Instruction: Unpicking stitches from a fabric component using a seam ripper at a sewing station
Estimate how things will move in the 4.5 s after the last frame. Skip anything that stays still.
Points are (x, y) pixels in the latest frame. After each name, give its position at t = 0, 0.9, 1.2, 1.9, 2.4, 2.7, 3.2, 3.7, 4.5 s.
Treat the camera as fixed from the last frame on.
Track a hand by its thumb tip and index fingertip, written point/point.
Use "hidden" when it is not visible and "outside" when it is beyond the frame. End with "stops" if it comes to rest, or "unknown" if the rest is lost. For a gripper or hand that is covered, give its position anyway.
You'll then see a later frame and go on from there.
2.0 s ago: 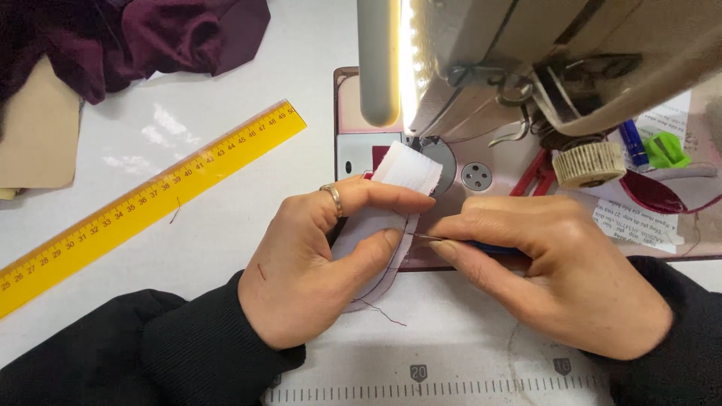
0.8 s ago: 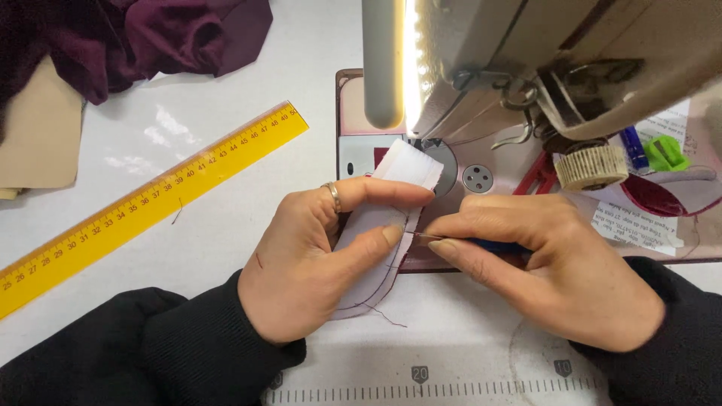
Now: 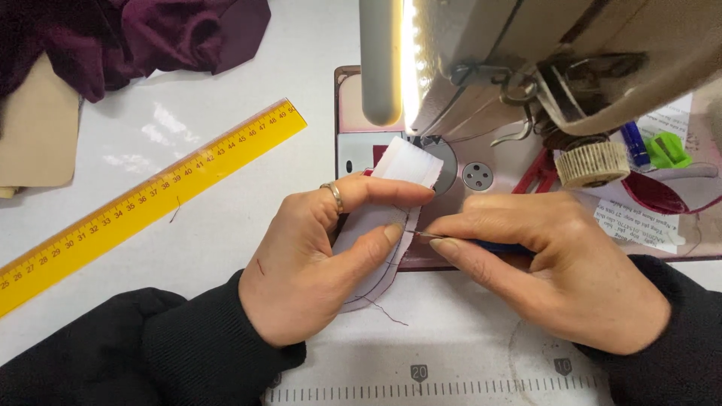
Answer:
right hand: (442, 245)/(424, 240) (439, 246)/(422, 243) (438, 247)/(418, 248) (436, 248)/(410, 242) (457, 239)/(440, 239) (451, 240)/(438, 243) (449, 240)/(436, 244) (446, 241)/(437, 255) (444, 244)/(438, 262)

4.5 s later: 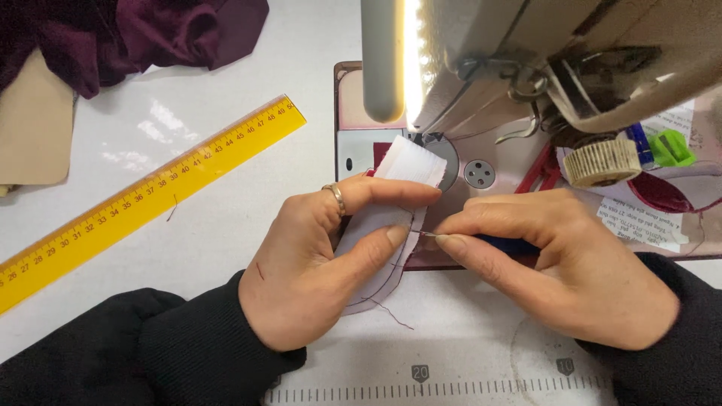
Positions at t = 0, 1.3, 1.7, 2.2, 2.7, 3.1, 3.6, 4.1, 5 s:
white and burgundy fabric piece: (382, 221) (382, 222) (383, 222) (387, 222) (399, 224) (398, 222) (393, 238) (389, 263) (386, 284)
blue seam ripper: (478, 239) (460, 229) (451, 233) (454, 257) (507, 252) (491, 282) (520, 265) (523, 290) (531, 247)
left hand: (401, 228)/(433, 197) (405, 231)/(433, 195) (408, 232)/(432, 191) (410, 237)/(413, 173) (413, 247)/(407, 170) (411, 240)/(402, 181) (395, 216)/(389, 178) (372, 213)/(374, 168) (408, 264)/(430, 222)
right hand: (446, 244)/(440, 263) (445, 236)/(437, 247) (438, 241)/(414, 250) (419, 274)/(433, 276) (419, 238)/(442, 232) (451, 243)/(454, 243) (443, 268)/(464, 256) (442, 256)/(426, 239) (442, 228)/(442, 219)

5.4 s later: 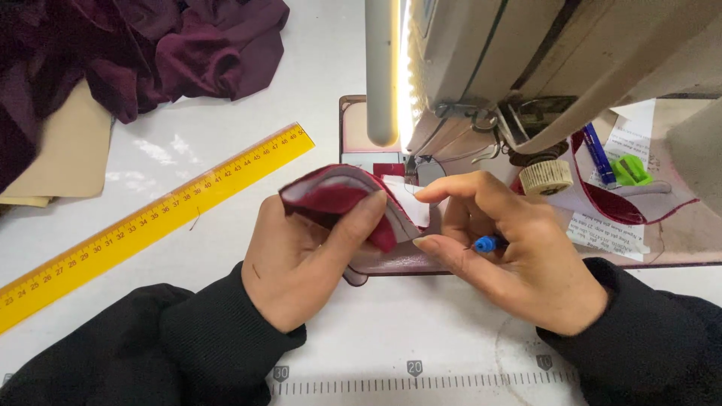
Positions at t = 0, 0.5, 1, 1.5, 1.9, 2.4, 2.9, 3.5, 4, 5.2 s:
white and burgundy fabric piece: (359, 203) (367, 207) (369, 211) (368, 209) (366, 209) (366, 209) (367, 209) (374, 213) (376, 217) (372, 212)
blue seam ripper: (486, 244) (487, 235) (450, 251) (465, 246) (464, 230) (462, 240) (456, 248) (477, 241) (472, 267) (460, 225)
left hand: (378, 199)/(388, 214) (387, 209)/(384, 213) (391, 217)/(402, 218) (387, 213)/(396, 206) (384, 214)/(395, 198) (386, 217)/(400, 196) (388, 219)/(398, 206) (390, 224)/(404, 212) (398, 227)/(414, 211) (390, 220)/(399, 189)
right hand: (425, 244)/(424, 202) (443, 223)/(430, 202) (441, 248)/(426, 243) (436, 268)/(437, 224) (443, 237)/(439, 228) (434, 238)/(434, 236) (417, 267)/(428, 230) (440, 238)/(443, 231) (449, 232)/(434, 237) (438, 231)/(435, 225)

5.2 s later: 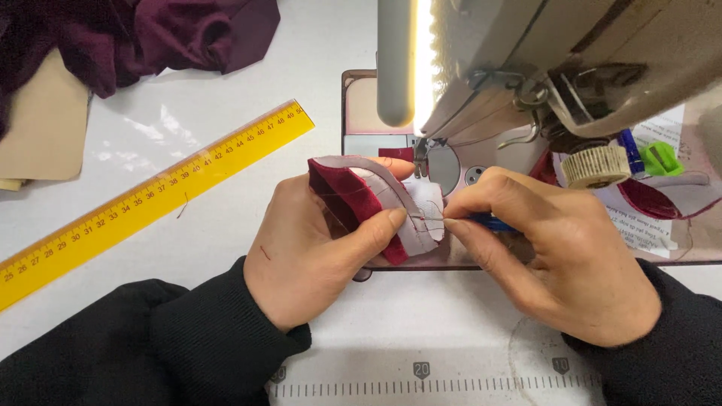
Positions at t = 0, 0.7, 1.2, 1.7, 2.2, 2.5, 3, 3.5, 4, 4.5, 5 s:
blue seam ripper: (481, 220) (480, 221) (480, 221) (480, 220) (481, 220) (480, 219) (464, 221) (476, 215) (480, 218) (478, 219) (469, 224)

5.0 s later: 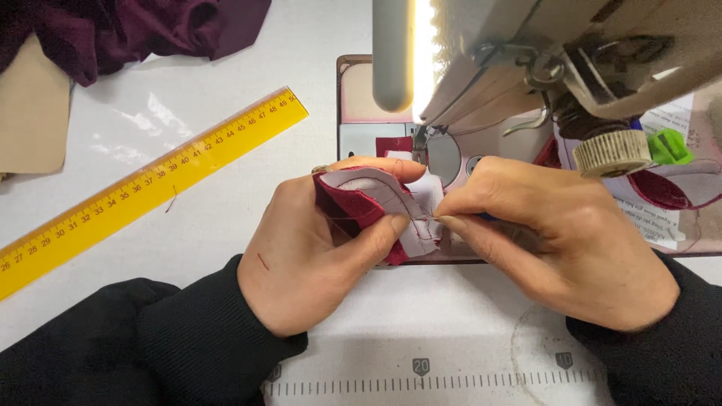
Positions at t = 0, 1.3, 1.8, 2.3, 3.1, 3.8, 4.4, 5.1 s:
white and burgundy fabric piece: (381, 206) (379, 207) (377, 205) (376, 203) (380, 200) (388, 198) (384, 205) (420, 288)
blue seam ripper: (469, 215) (467, 218) (457, 219) (464, 218) (468, 216) (506, 256) (476, 258) (520, 225)
left hand: (397, 217)/(420, 175) (408, 221)/(424, 177) (407, 218)/(420, 174) (409, 216)/(422, 177) (415, 221)/(426, 183) (406, 210)/(416, 161) (407, 215)/(423, 174) outside/(447, 332)
right hand: (452, 219)/(440, 216) (441, 227)/(443, 226) (439, 226)/(436, 223) (438, 226)/(435, 223) (435, 229)/(430, 230) (460, 235)/(454, 226) (464, 242)/(439, 240) (502, 227)/(485, 231)

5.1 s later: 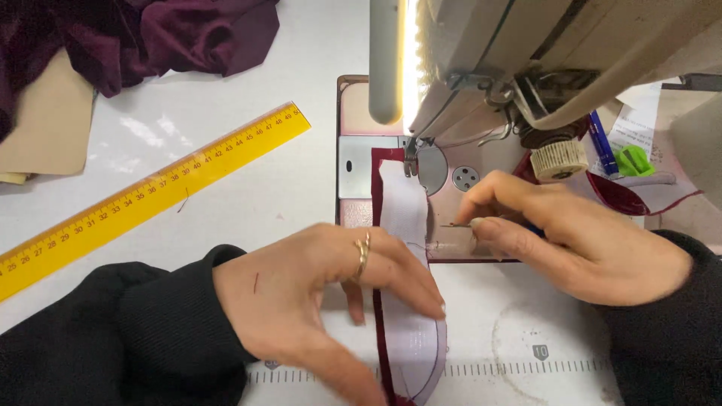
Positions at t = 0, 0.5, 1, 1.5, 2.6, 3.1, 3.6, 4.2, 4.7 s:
blue seam ripper: (496, 227) (459, 275) (475, 247) (480, 291) (503, 340) (517, 312) (509, 259) (514, 237) (511, 258)
left hand: (379, 379)/(429, 315) (398, 276)/(412, 250) (388, 276)/(405, 246) (387, 274)/(399, 248) (385, 277)/(400, 251) (385, 280)/(401, 254) (453, 303)/(438, 279) (439, 270)/(459, 249) (412, 247)/(400, 252)
right hand: (480, 228)/(467, 232) (437, 306)/(436, 279) (454, 266)/(442, 250) (472, 303)/(460, 289) (488, 355)/(480, 336) (507, 328)/(486, 314) (457, 266)/(466, 269) (464, 257)/(436, 261) (491, 267)/(480, 272)

